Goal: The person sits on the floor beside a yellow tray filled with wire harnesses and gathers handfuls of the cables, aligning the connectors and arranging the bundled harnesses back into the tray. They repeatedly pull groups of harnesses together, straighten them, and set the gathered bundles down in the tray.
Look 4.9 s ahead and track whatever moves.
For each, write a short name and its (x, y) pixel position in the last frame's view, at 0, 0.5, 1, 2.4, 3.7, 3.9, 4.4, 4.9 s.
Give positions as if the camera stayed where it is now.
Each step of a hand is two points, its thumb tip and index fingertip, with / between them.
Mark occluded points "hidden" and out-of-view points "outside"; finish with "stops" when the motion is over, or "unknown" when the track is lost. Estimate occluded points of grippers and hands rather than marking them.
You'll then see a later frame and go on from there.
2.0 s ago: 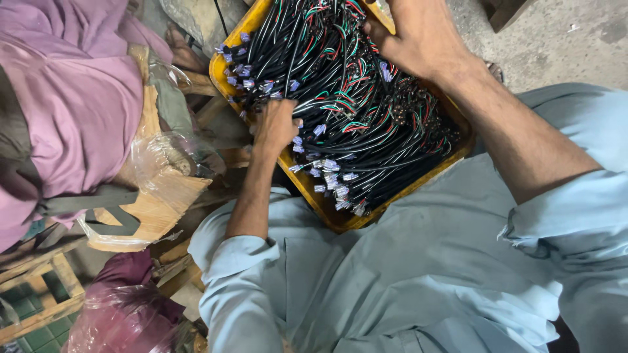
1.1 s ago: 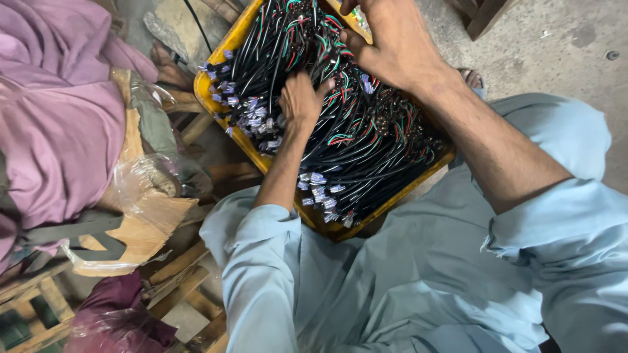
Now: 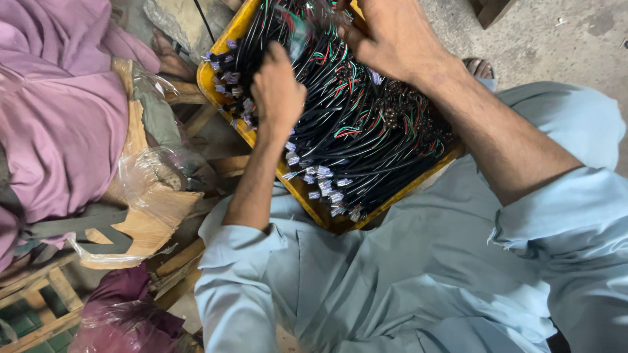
bundle of black wire harnesses: hidden (324, 123) (256, 82) (300, 64) (307, 96) (309, 98) (329, 95) (351, 70)
left hand: (292, 83)/(281, 63) (338, 125)/(327, 116) (251, 65)/(266, 68) (301, 60)/(299, 51) (295, 78)/(299, 83) (292, 77)/(302, 81) (319, 86)/(326, 92) (280, 68)/(298, 78)
right hand: (347, 34)/(348, 10) (347, 36)/(350, 7) (349, 16)/(352, 11) (310, 47)/(309, 61) (310, 71)/(304, 93) (302, 97)/(303, 95) (312, 75)/(319, 86) (350, 39)/(350, 51)

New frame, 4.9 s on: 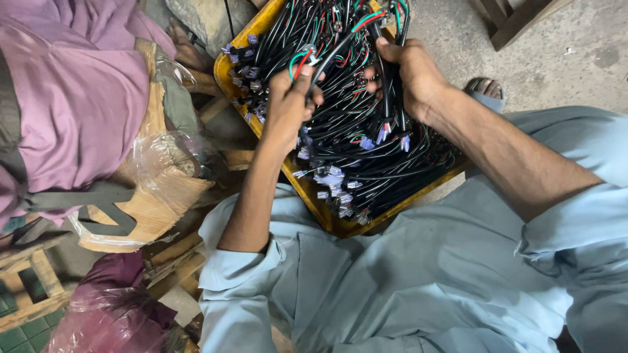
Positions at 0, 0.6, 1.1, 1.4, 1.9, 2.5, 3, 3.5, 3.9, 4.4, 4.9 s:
bundle of black wire harnesses: (378, 74) (380, 46) (356, 57) (347, 60) (369, 70) (428, 44) (426, 52) (380, 68) (375, 74) (386, 78) (400, 22)
left hand: (308, 65)/(323, 77) (296, 50)/(317, 51) (323, 33)/(321, 25) (312, 36)/(315, 35) (319, 40)/(320, 39) (300, 34)/(323, 40) (317, 44)/(321, 27) (313, 45)/(287, 10) (313, 53)/(305, 11) (310, 60)/(298, 17) (320, 65)/(359, 67)
right hand: (381, 43)/(379, 55) (370, 22)/(377, 27) (328, 81)/(335, 30) (328, 90)/(331, 45) (346, 56)/(346, 57) (423, 81)/(418, 57) (426, 66)/(410, 43) (383, 92)/(371, 78) (377, 102)/(371, 90) (372, 90)/(368, 71) (376, 12)/outside

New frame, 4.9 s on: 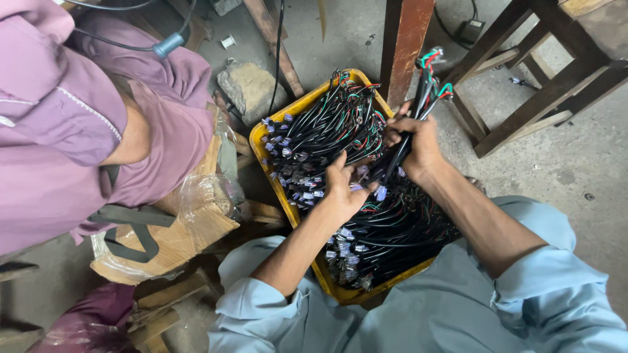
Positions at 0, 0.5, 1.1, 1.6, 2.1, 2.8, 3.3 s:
bundle of black wire harnesses: (407, 132) (389, 145) (342, 139) hidden hidden hidden hidden
left hand: (341, 151)/(371, 157) (383, 168)/(374, 149) (348, 153)/(338, 148) (358, 247)/(363, 217) (408, 243)/(391, 204) (368, 174)/(361, 152) (363, 166)/(360, 156)
right hand: (393, 124)/(405, 110) (374, 128)/(382, 130) (438, 93)/(431, 131) (454, 90)/(444, 120) (437, 96)/(429, 121) (442, 96)/(432, 118) (436, 97)/(428, 118)

